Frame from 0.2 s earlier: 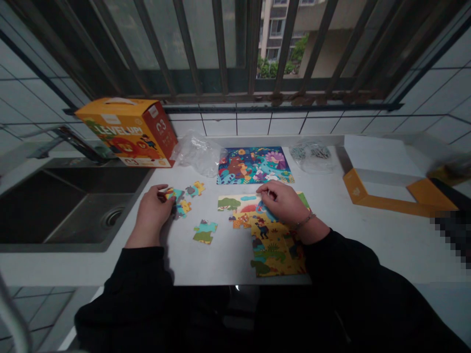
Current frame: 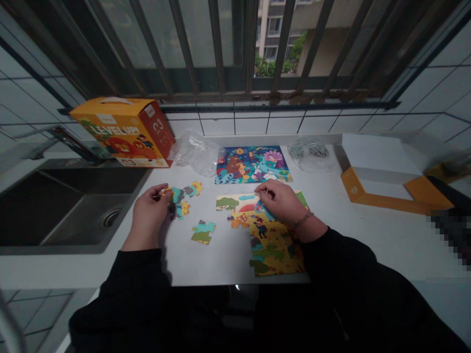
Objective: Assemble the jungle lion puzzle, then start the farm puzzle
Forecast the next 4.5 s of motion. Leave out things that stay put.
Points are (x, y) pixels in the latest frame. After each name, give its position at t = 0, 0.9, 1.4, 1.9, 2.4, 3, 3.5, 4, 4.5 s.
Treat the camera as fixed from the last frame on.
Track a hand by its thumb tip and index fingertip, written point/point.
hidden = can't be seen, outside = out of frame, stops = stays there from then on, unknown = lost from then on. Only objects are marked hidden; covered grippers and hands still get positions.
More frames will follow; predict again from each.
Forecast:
teal and orange corner puzzle piece: (171, 195) (200, 204) (241, 257) (239, 262) (223, 261) (223, 261) (224, 260) (226, 259) (223, 256)
green and teal puzzle piece: (203, 232) (203, 232) (203, 232) (203, 232) (203, 232) (203, 229) (241, 223) (243, 257) (241, 255)
left hand: (173, 192)/(168, 188) (202, 204)/(197, 196) (238, 253)/(240, 246) (240, 277)/(242, 249) (219, 272)/(223, 251) (206, 240)/(198, 221) (242, 229)/(236, 222) (221, 273)/(225, 257) (220, 265)/(227, 256)
right hand: (262, 194)/(257, 194) (262, 195)/(256, 196) (261, 197)/(254, 197) (261, 197)/(254, 199) (261, 198)/(254, 199) (261, 198)/(254, 199) (248, 224)/(242, 211) (242, 248)/(237, 245) (238, 250)/(236, 242)

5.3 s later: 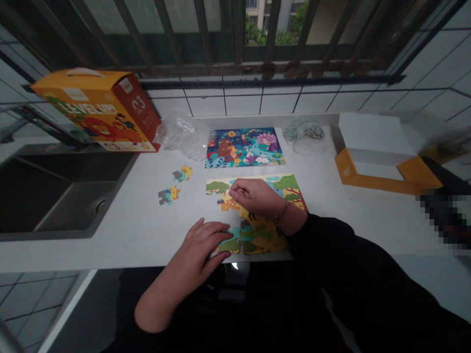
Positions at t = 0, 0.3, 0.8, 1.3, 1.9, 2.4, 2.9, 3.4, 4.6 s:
yellow tree trunk puzzle piece: hidden hidden hidden hidden (287, 221) (270, 210) (235, 217) (232, 220) (215, 220)
left hand: (225, 253)/(232, 240) (229, 254)/(237, 245) (228, 256)/(242, 248) (225, 260)/(243, 249) (222, 255)/(244, 246) (225, 256)/(244, 246) (230, 245)/(234, 238) (230, 242)/(226, 245) (211, 228)/(214, 215)
right hand: (231, 194)/(233, 198) (231, 193)/(235, 197) (231, 193)/(235, 198) (239, 179)/(242, 185) (289, 229)/(280, 215) (268, 219)/(259, 206) (232, 210)/(230, 205) (230, 208)/(231, 204) (230, 197)/(233, 196)

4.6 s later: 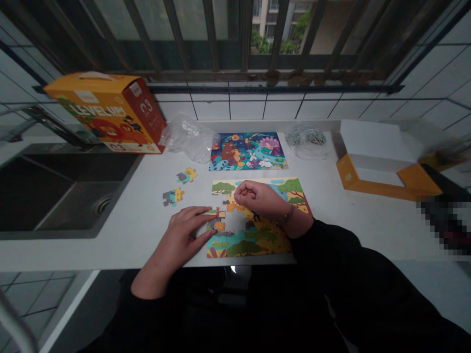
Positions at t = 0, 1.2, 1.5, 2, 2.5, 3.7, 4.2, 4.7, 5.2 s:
gray, teal and yellow edge puzzle piece: (173, 197) (173, 197) (173, 197) (173, 197) (173, 197) (187, 201) (221, 225) (218, 227) (216, 222)
yellow tree trunk puzzle piece: (219, 223) (219, 223) (219, 223) (220, 223) (217, 222) (241, 195) stops
left hand: (215, 230)/(218, 217) (214, 228)/(219, 217) (215, 228)/(219, 217) (214, 227)/(218, 219) (204, 222)/(206, 221) (189, 206)/(183, 208) (217, 228)/(211, 223) (215, 234)/(212, 225) (214, 226)/(207, 219)
right hand: (235, 200)/(237, 199) (235, 201)/(236, 202) (235, 201)/(236, 202) (235, 202)/(236, 203) (235, 203)/(236, 204) (243, 187)/(243, 187) stops

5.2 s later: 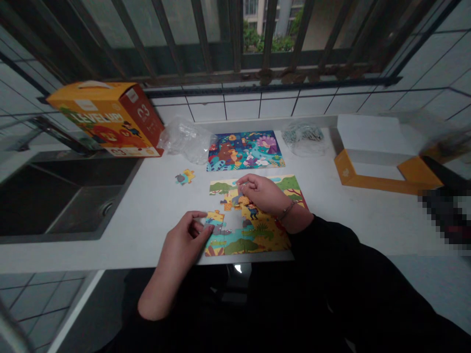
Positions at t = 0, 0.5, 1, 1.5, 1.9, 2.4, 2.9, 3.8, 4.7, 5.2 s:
yellow tree trunk puzzle piece: (236, 196) (236, 196) (233, 201) (233, 201) (233, 202) (227, 205) (223, 205) (221, 200) stops
left hand: (211, 226)/(205, 218) (214, 226)/(211, 215) (216, 221)/(215, 211) (216, 223)/(216, 214) (217, 224)/(216, 217) (229, 227)/(224, 202) (224, 216)/(223, 199) (219, 219)/(222, 207) (220, 226)/(220, 208) (219, 226)/(219, 213)
right hand: (239, 190)/(237, 188) (238, 190)/(236, 189) (235, 196)/(234, 192) (236, 195)/(234, 191) (235, 195)/(234, 192) (233, 201)/(231, 196) (230, 202)/(230, 195) (233, 196)/(233, 195) (234, 196)/(234, 198) (233, 198)/(234, 201)

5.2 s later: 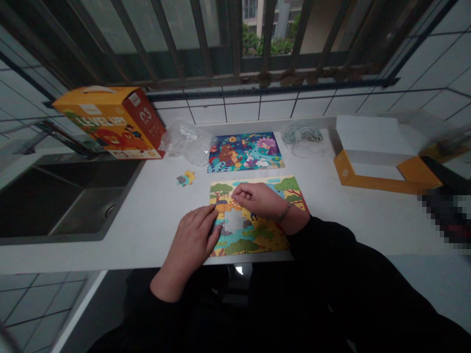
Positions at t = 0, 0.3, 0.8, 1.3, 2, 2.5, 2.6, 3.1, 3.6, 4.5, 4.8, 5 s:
yellow and gray inner puzzle piece: (186, 178) (186, 178) (186, 178) (186, 178) (186, 178) (186, 178) (186, 178) (192, 183) (193, 182) (232, 195) (229, 206) (230, 213)
left hand: (220, 227)/(220, 213) (220, 228)/(222, 216) (221, 228)/(223, 216) (217, 228)/(217, 223) (220, 227)/(220, 216) (209, 210)/(209, 196) (199, 196)/(195, 182) (193, 189)/(188, 179) (196, 187)/(191, 177) (229, 200)/(224, 199) (220, 204)/(220, 204) (223, 211)/(224, 210)
right hand: (233, 199)/(235, 202) (233, 202)/(233, 204) (233, 208)/(229, 206) (234, 223)/(220, 213) (231, 223)/(217, 213) (248, 178)/(239, 172) (263, 165)/(251, 168) (256, 169)/(251, 181) (237, 201)/(248, 210) (236, 198)/(233, 191) (237, 208)/(232, 203) (236, 213)/(229, 208)

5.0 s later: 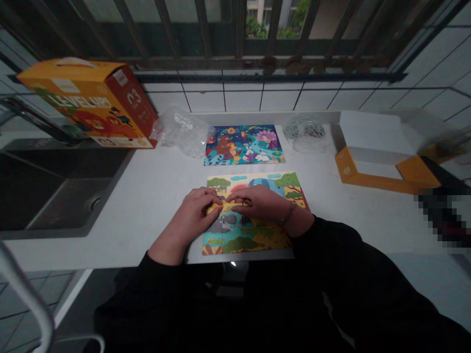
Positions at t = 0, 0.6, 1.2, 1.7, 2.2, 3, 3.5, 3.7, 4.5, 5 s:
jungle lion puzzle: (252, 213) (252, 213) (252, 213) (252, 213) (252, 213) (252, 213) (252, 210) (249, 209) (223, 217) (198, 221)
yellow and gray inner puzzle piece: (227, 210) (228, 215) (230, 216) (231, 220) hidden hidden hidden hidden hidden hidden
left hand: (220, 208)/(221, 206) (219, 210)/(222, 206) (219, 211)/(222, 205) (221, 210)/(222, 205) (239, 212)/(234, 191) (244, 212)/(233, 191) (242, 218)/(231, 197) (239, 216)/(228, 195) (220, 230)/(215, 209) (207, 234)/(204, 208)
right hand: (234, 210)/(227, 204) (234, 215)/(227, 206) (230, 224)/(227, 210) (248, 182)/(244, 185) (239, 190)/(237, 187) (270, 203)/(276, 182) (276, 220)/(280, 198) (273, 218)/(278, 195) (245, 224)/(251, 200) (242, 180)/(240, 165)

